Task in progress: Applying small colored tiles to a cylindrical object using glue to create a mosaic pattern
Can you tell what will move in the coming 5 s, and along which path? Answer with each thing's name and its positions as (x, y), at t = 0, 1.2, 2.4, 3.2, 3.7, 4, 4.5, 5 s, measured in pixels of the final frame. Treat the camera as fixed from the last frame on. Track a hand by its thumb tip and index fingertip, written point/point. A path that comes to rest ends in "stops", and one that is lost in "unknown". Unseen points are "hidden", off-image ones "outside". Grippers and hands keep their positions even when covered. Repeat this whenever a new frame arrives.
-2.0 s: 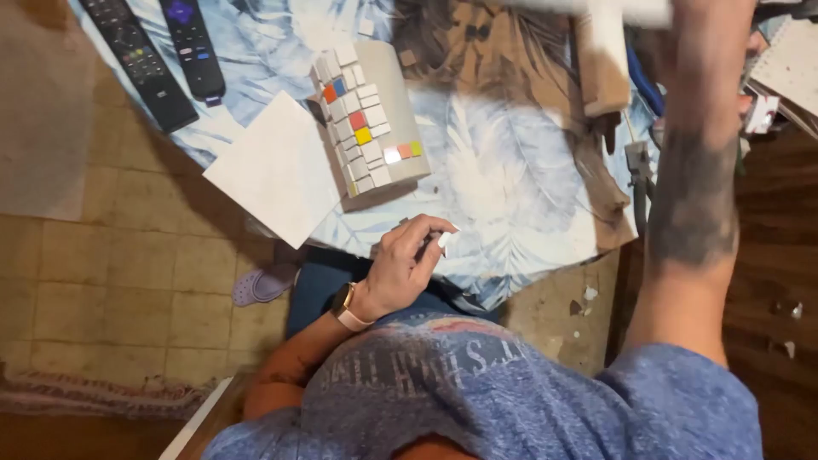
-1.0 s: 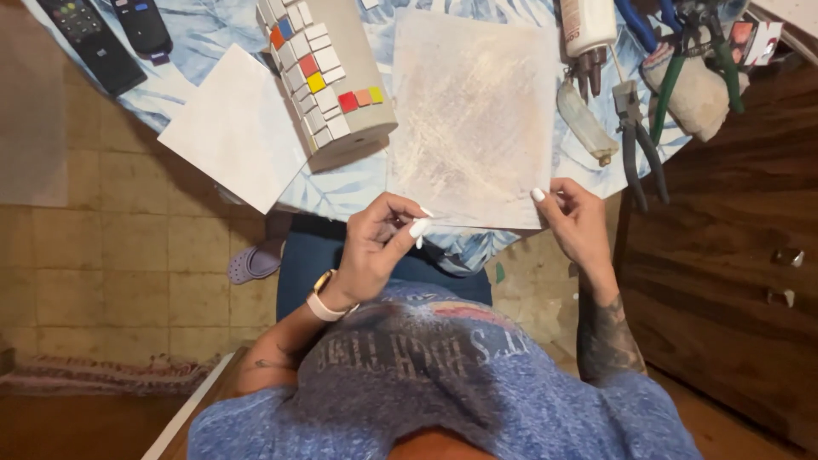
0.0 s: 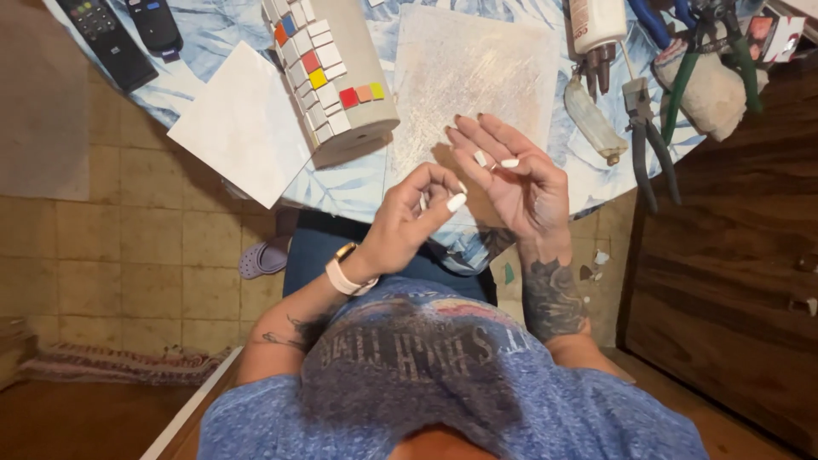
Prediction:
small white tile: (487, 160) (477, 168) (472, 177) hidden hidden hidden hidden hidden
left hand: (452, 196)/(454, 187) (459, 182)/(473, 169) (467, 198)/(467, 171) (438, 198)/(458, 178) stops
right hand: (506, 176)/(485, 120) (486, 167)/(509, 111) (476, 175)/(478, 195) (441, 104)/(454, 116) (457, 151)/(471, 152) (462, 152)/(476, 157) (433, 92)/(444, 102) (457, 137)/(469, 144)

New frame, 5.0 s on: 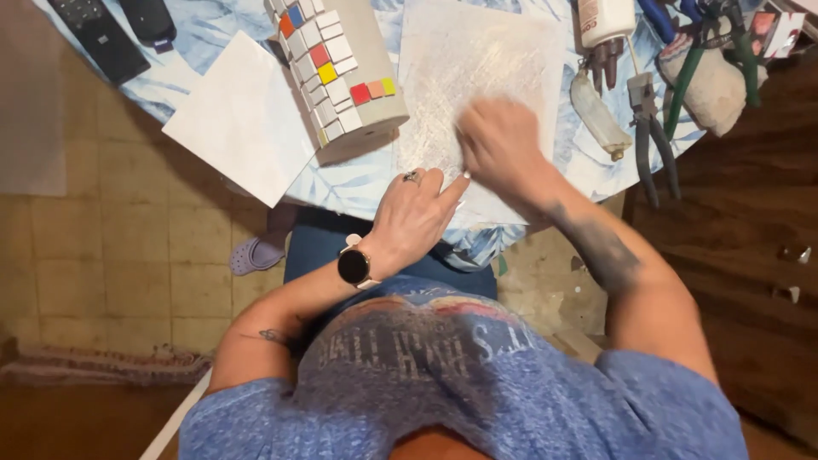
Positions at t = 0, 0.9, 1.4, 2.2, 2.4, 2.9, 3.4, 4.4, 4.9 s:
small white tile: hidden hidden hidden (507, 184) (499, 186) (493, 179) (491, 177) stops
left hand: (454, 201)/(461, 182) (452, 197)/(466, 176) (457, 201)/(466, 180) (488, 204)/(504, 171) (488, 201)/(501, 173) (480, 197)/(496, 172) (473, 189)/(491, 168) stops
right hand: (460, 135)/(472, 142) (466, 118)/(475, 130) (434, 83)/(449, 90) (513, 183)/(501, 199) (508, 182)/(499, 199) (499, 173)/(493, 194) (499, 170)/(494, 193) (494, 169)/(490, 186) (490, 170)/(487, 189)

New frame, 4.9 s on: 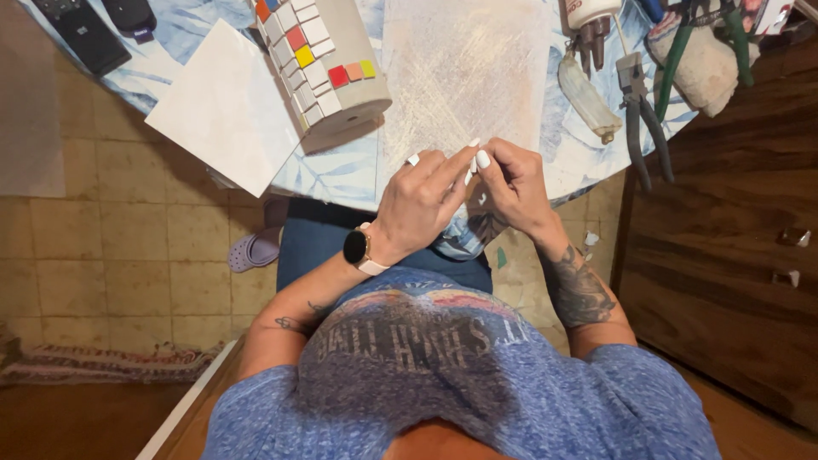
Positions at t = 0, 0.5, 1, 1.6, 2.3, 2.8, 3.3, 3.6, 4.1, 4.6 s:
left hand: (463, 177)/(476, 152) (462, 180)/(473, 155) (462, 181)/(471, 156) (440, 185)/(444, 163) (458, 180)/(458, 147) (471, 174)/(480, 144) (471, 172)/(481, 146) (469, 166)/(475, 144) (470, 184)/(480, 160) (409, 131)/(482, 129)
right hand: (478, 154)/(477, 173) (478, 153)/(477, 175) (476, 156)/(475, 181) (461, 138)/(475, 142) (499, 174)/(506, 182) (482, 149)/(478, 169) (491, 148)/(480, 170) (489, 151)/(474, 169) (472, 9)/(486, 28) (493, 27)/(503, 42)

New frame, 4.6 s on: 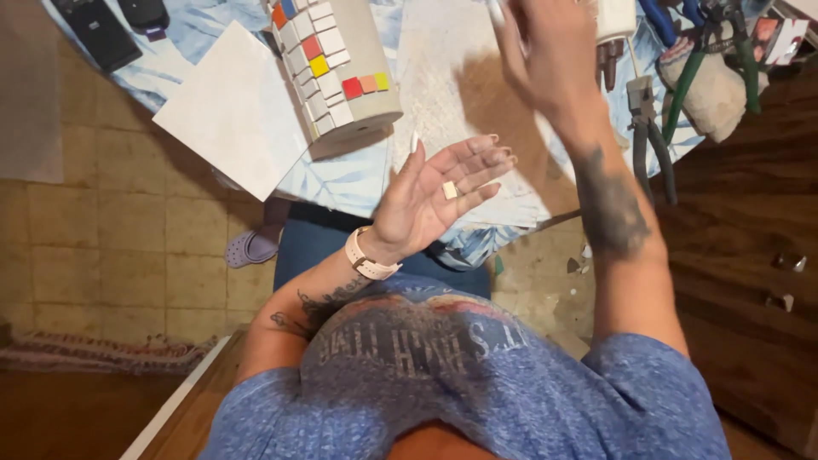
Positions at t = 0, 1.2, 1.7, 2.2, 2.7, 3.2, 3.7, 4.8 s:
small white tile: (450, 190) (457, 169) (478, 180) (475, 181) hidden hidden hidden hidden
left hand: (419, 140)/(491, 141) (438, 159)/(475, 119) (475, 197)/(483, 162) (477, 190)/(481, 168) (468, 235)/(477, 190) (469, 249)/(472, 193) (467, 260)/(476, 196) (461, 260)/(475, 194)
right hand: (507, 39)/(516, 55) (465, 167)/(467, 170) (480, 170)/(485, 176) (484, 172)/(480, 197) (509, 185)/(516, 185) (433, 81)/(443, 85) (471, 143)/(480, 145) (497, 176)/(507, 179)

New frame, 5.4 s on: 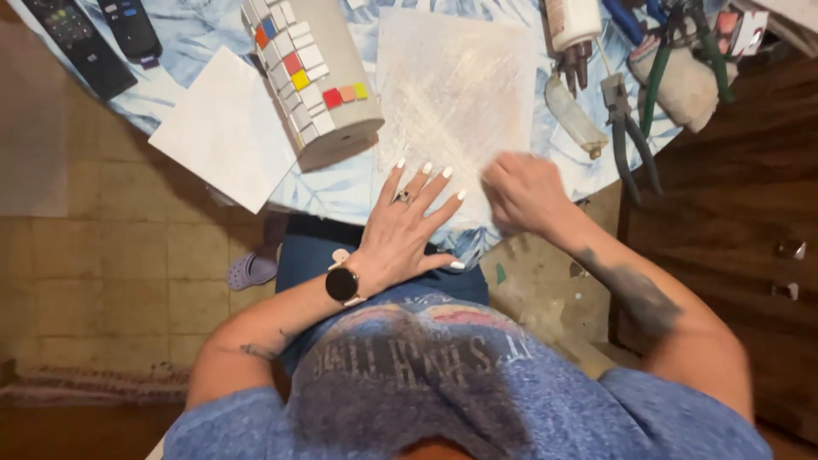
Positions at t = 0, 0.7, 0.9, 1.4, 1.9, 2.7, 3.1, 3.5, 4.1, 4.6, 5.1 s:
small white tile: hidden (479, 187) hidden hidden hidden (471, 177) (464, 179) (450, 200) (377, 174) (441, 208) (448, 211)
white glue tube with dark nozzle: (573, 18) (573, 18) (573, 18) (573, 18) (573, 18) (573, 18) (573, 18) (573, 18) (573, 18) (573, 18) outside
left hand: (452, 265)/(462, 199) (470, 217)/(477, 173) (463, 226)/(467, 181) (463, 248)/(459, 187) (460, 253)/(460, 186) (473, 203)/(477, 158) (463, 194)/(469, 166) (441, 205)/(452, 182) (369, 177)/(384, 156) (429, 212)/(443, 189) (433, 221)/(439, 210)
right hand: (482, 179)/(491, 179) (489, 185)/(484, 205) (496, 189)/(501, 201) (416, 88)/(424, 99) (453, 143)/(464, 144) (479, 173)/(475, 197) (478, 180)/(467, 207) (459, 184)/(461, 214) (396, 169)/(390, 166) (439, 206)/(440, 207) outside

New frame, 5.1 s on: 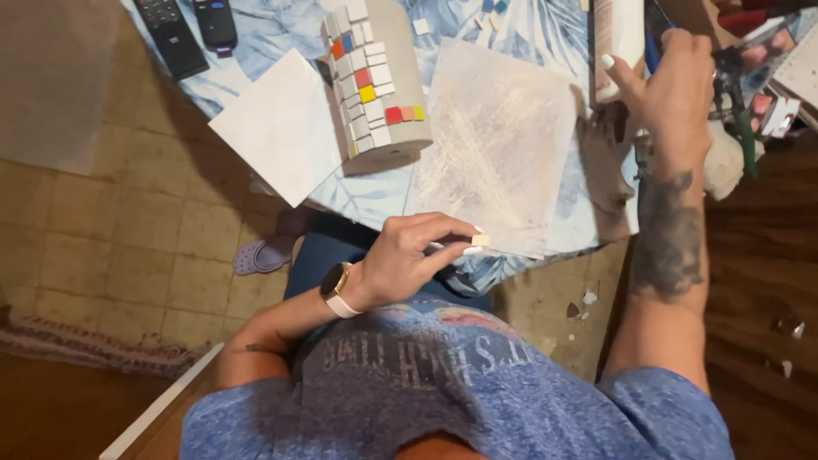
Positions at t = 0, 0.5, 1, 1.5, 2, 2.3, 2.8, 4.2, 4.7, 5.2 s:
small white tile: (481, 239) (472, 195) (489, 190) (487, 194) (487, 195) (489, 196) (487, 197) (449, 205) (417, 137) (387, 104)
white glue tube with dark nozzle: (619, 41) (691, 41) (696, 189) (682, 196) (679, 196) (681, 200) (681, 200) (584, 54) stops
left hand: (465, 247)/(473, 237) (463, 210)/(465, 194) (481, 197)/(480, 185) (483, 198)/(480, 188) (484, 200)/(481, 190) (483, 202)/(482, 193) (481, 203)/(479, 195) (441, 202)/(448, 211) (385, 198)/(414, 201) (366, 177)/(354, 117)
right hand: (617, 63)/(654, 50) (656, 69)/(656, 45) (619, 223)/(670, 145) (603, 223)/(644, 158) (603, 222)/(668, 159) (602, 225)/(661, 162) (609, 227)/(659, 163) (452, 199)/(453, 198) (426, 145)/(429, 145) (398, 107)/(401, 99)

